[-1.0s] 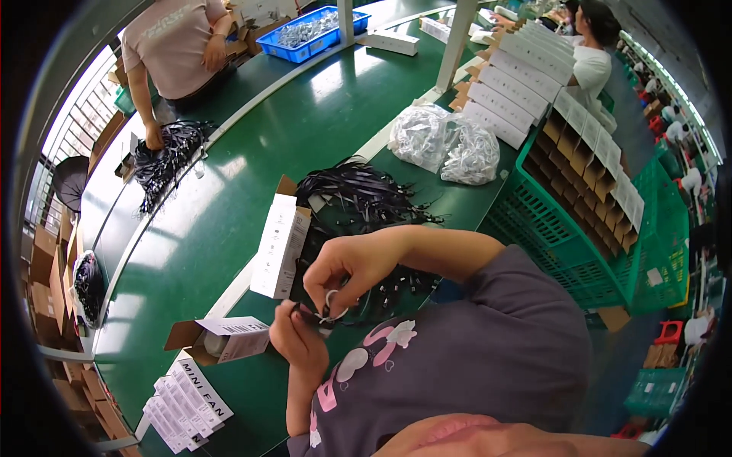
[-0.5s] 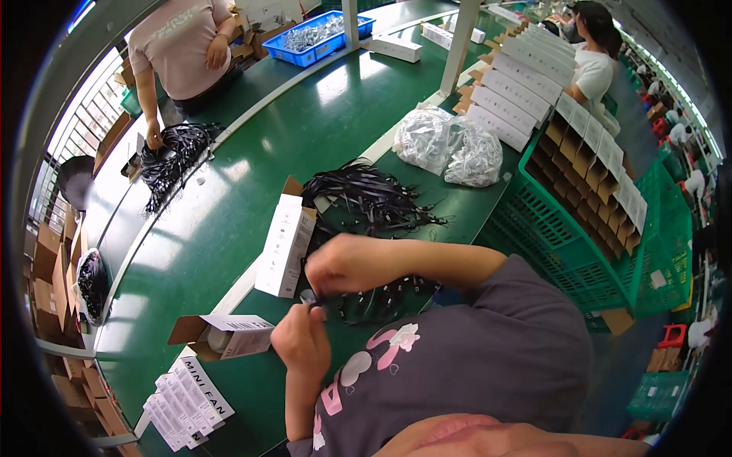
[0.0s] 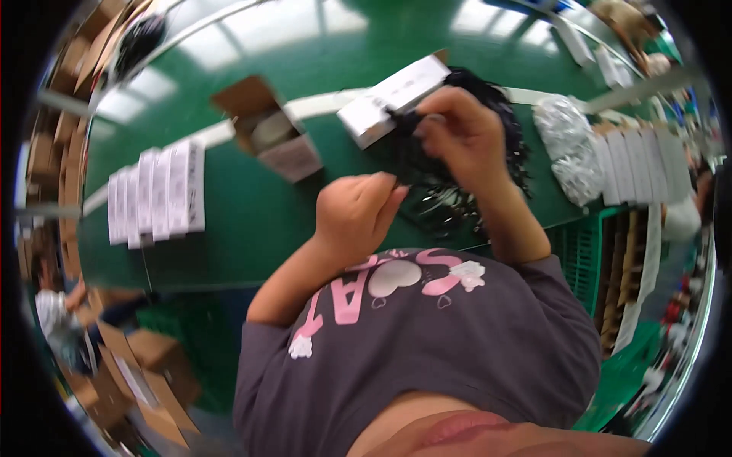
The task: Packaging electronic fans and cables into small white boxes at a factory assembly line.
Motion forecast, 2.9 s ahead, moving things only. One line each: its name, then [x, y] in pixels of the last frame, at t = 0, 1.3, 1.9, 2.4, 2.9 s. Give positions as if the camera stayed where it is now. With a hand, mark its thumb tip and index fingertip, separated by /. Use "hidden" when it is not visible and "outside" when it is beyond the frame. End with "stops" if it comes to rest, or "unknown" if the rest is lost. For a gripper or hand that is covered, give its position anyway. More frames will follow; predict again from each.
black lanyard and coiled white cable bundle: [412, 121] [268, 138] hidden hidden hidden
left hand: [396, 193]/[388, 196] [270, 130]/[260, 128] [266, 126]/[261, 104] [296, 150]/[283, 120] [299, 162]/[245, 143]
right hand: [422, 131]/[422, 131] [305, 145]/[287, 139] [315, 150]/[308, 136] [319, 143]/[303, 110] [318, 150]/[307, 136]

